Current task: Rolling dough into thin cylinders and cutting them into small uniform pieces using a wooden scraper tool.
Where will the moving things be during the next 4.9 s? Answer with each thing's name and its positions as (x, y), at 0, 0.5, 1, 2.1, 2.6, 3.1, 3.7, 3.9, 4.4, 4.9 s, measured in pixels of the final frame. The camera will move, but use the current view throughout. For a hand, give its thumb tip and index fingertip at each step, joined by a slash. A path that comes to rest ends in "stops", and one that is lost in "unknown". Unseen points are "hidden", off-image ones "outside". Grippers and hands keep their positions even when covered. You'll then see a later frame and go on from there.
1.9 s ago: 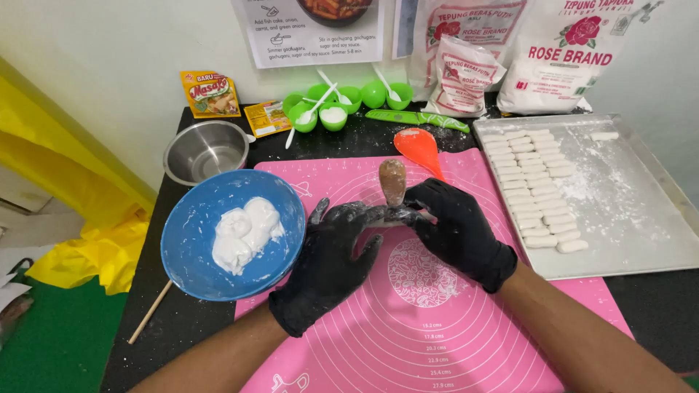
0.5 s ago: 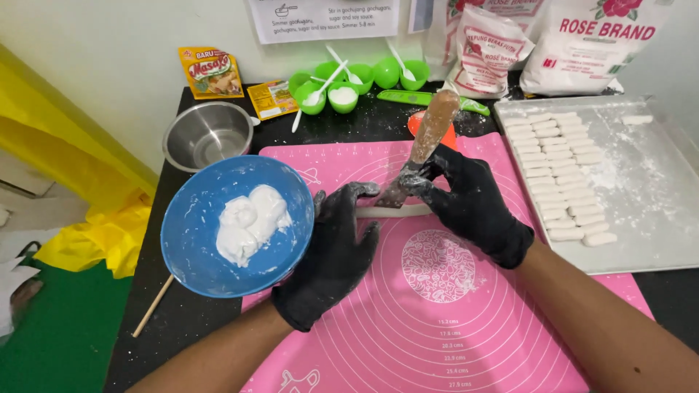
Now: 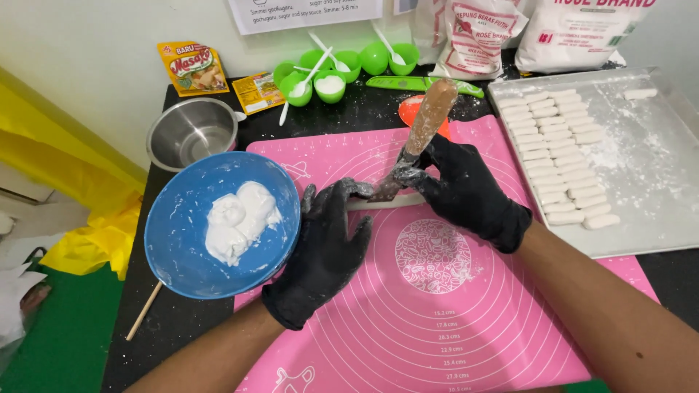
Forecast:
wooden-handled metal scraper: (416, 142) (414, 142) (372, 170) (388, 138) (379, 150) (361, 161) (320, 177) (312, 178) (461, 78) (500, 124)
left hand: (367, 217)/(351, 185) (361, 219)/(352, 180) (355, 218)/(340, 175) (337, 194)/(343, 158) (323, 192)/(334, 158) (320, 194)/(338, 158) (324, 221)/(326, 191) (324, 226)/(322, 200) (379, 205)/(370, 170) (385, 226)/(386, 195)
right hand: (402, 169)/(411, 161) (396, 171)/(406, 156) (386, 189)/(386, 181) (375, 172)/(386, 166) (374, 180)/(380, 173) (363, 188)/(368, 171) (354, 196)/(348, 184) (353, 201)/(342, 185) (428, 122)/(437, 114) (471, 140)/(472, 140)

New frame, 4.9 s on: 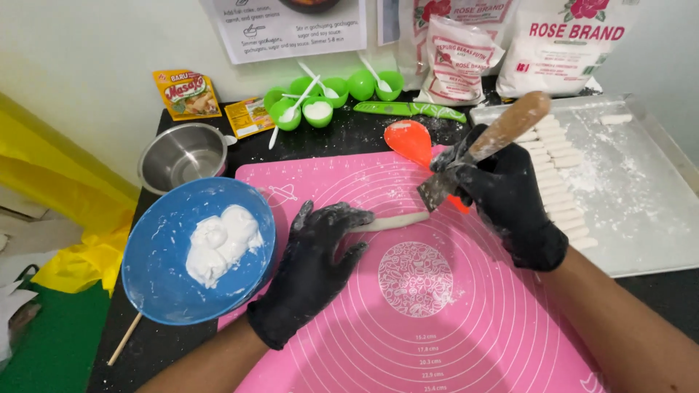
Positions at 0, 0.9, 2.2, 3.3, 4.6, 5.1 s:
wooden-handled metal scraper: (478, 151) (456, 163) (446, 173) (445, 173) (424, 183) (413, 173)
right hand: (451, 166)/(453, 166) (441, 179)/(445, 172) (429, 193)/(438, 185) (418, 186)/(417, 173) (399, 202)/(405, 193) (393, 194)/(404, 185)

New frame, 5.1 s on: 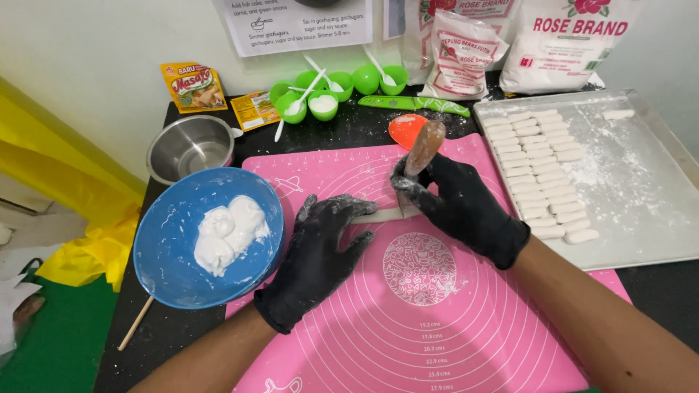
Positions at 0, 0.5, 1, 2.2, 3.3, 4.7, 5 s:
wooden-handled metal scraper: (416, 165) (399, 178) (395, 180) (407, 162) (354, 178) (327, 193) (337, 184)
left hand: (378, 237)/(371, 207) (369, 234)/(364, 205) (367, 236)/(359, 208) (333, 205)/(344, 178) (311, 196)/(305, 167) (305, 195)/(307, 165) (299, 197)/(303, 166)
right hand: (396, 185)/(407, 177) (371, 198)/(379, 188) (372, 200)/(374, 187) (379, 180)/(382, 175) (343, 201)/(351, 194) (310, 214)/(316, 206) (315, 202)/(319, 192)

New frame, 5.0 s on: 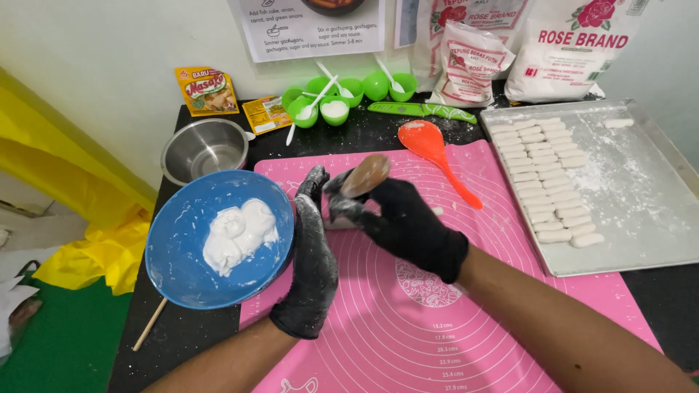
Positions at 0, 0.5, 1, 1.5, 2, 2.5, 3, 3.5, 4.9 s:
wooden-handled metal scraper: (355, 188) (445, 112) (436, 135) (420, 151) (420, 161) (418, 168) (427, 164) (423, 157) (407, 175)
small white dough piece: (436, 212) (436, 212) (436, 212) (436, 212) (435, 222) (434, 231) (433, 234) (420, 229) (422, 248)
left hand: (317, 200)/(320, 170) (375, 219)/(366, 186) (396, 246)/(403, 222) (409, 268)/(419, 238) (425, 254)/(436, 231) (423, 242)/(428, 229) (432, 251)/(435, 221) (421, 241)/(417, 216) (439, 260)/(428, 236)
right hand: (334, 205)/(337, 195) (419, 129)/(421, 108) (434, 156)/(424, 134) (422, 169)/(407, 143) (441, 175)/(427, 171) (424, 182)/(422, 175) (422, 180)/(420, 166) (422, 170)/(421, 162) (400, 185)/(403, 181)

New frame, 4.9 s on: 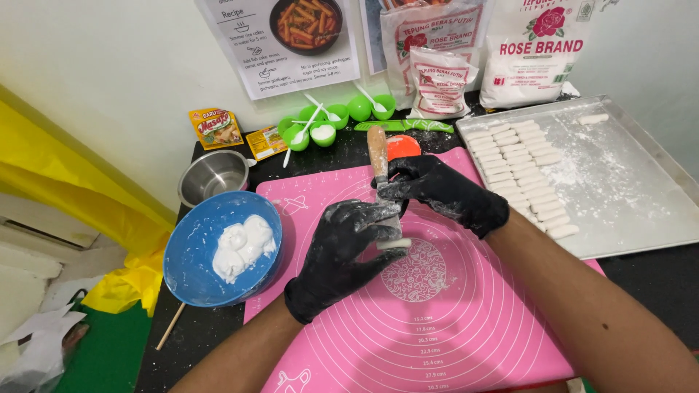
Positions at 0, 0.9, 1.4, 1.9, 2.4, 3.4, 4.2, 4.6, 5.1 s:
wooden-handled metal scraper: (382, 181) (390, 173) (390, 171) (388, 175) (384, 177) (470, 109) (566, 110) (574, 111) (581, 119)
small white dough piece: (394, 243) (399, 233) (396, 232) (395, 235) (393, 238) (466, 172) (570, 164) hidden hidden
left hand: (406, 252)/(394, 231) (402, 245)/(389, 224) (391, 240)/(381, 223) (396, 244)/(382, 226) (396, 248)/(382, 228) (403, 245)/(390, 204) (532, 202)/(536, 174) (564, 192)/(562, 172) (566, 198)/(555, 167)
right hand: (376, 191)/(380, 187) (384, 184)/(384, 179) (385, 184)/(388, 175) (383, 184)/(385, 177) (382, 190)/(384, 181) (472, 122)/(468, 107) (556, 123)/(558, 106) (557, 128)/(565, 115) (563, 136)/(574, 122)

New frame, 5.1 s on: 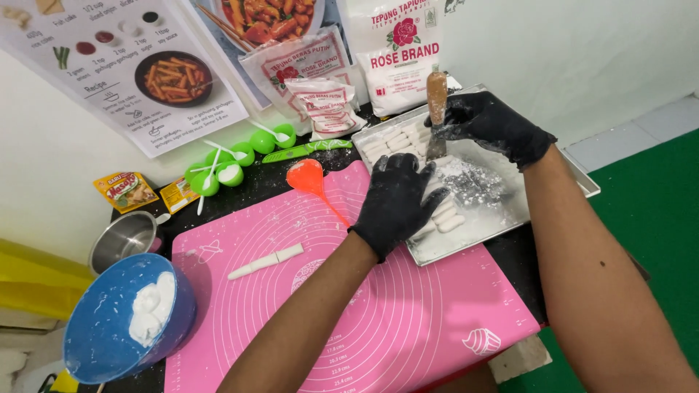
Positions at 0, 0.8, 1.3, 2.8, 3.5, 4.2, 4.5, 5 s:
left hand: (443, 195)/(432, 167) (442, 194)/(433, 167) (445, 194)/(436, 162) (447, 194)/(436, 163) (448, 193)/(436, 164) (446, 192)/(432, 165) (450, 193)/(438, 163) (459, 191)/(445, 161)
right hand: (427, 138)/(433, 124) (441, 139)/(439, 121) (431, 133)/(438, 122) (434, 133)/(438, 115) stops

